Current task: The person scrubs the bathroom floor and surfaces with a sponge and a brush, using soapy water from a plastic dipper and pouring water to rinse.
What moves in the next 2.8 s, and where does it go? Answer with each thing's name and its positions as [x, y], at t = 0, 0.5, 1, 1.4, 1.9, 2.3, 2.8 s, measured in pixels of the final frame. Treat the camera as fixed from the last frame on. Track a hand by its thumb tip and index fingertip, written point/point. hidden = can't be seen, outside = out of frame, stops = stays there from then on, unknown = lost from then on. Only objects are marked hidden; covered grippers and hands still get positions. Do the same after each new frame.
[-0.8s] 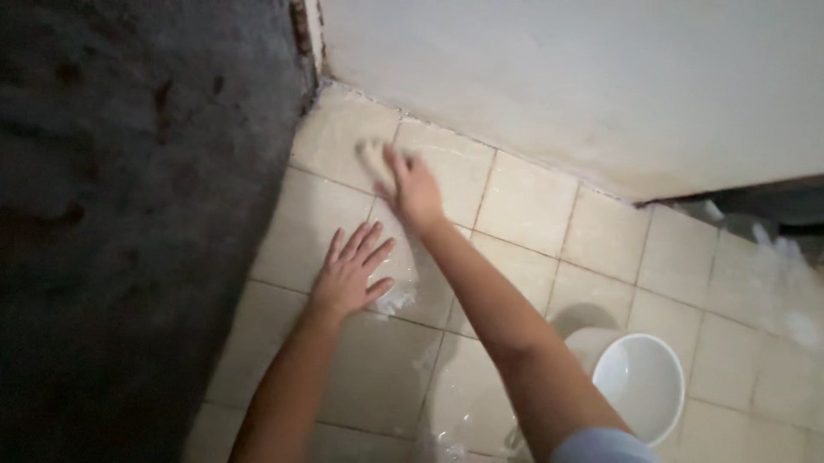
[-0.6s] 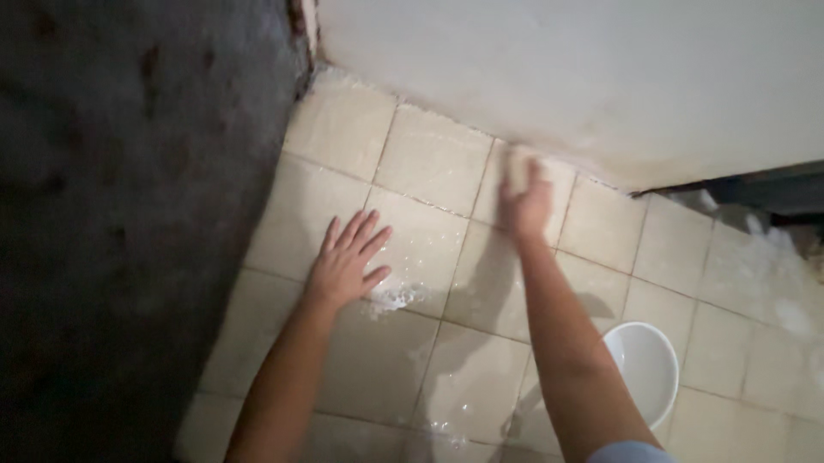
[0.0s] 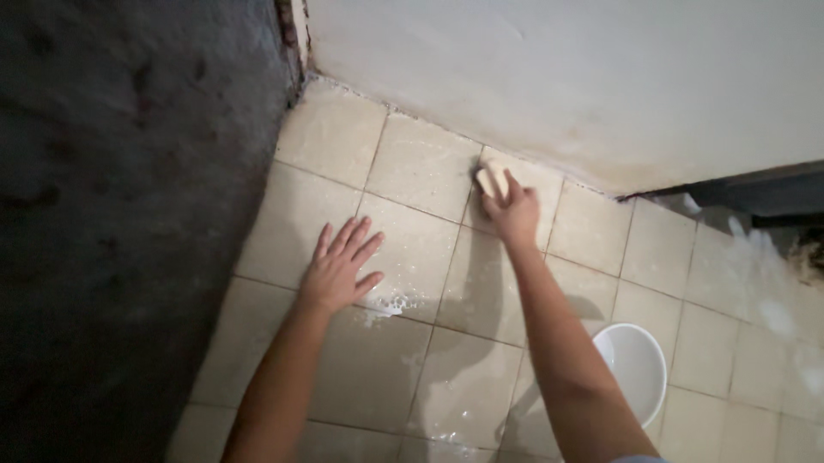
cream scrub brush: [491, 180] [383, 138] [463, 156] [591, 196] [588, 191] [572, 169] [548, 150]
left hand: [381, 275]/[379, 233] [377, 277]/[375, 234] [376, 277]/[374, 235] [370, 271]/[367, 228] [368, 269]/[364, 227] stops
right hand: [487, 200]/[511, 174] [395, 166]/[417, 136] [464, 181]/[483, 155] [560, 198]/[579, 196] [571, 196]/[578, 177] [563, 183]/[578, 159] [539, 163]/[560, 144]

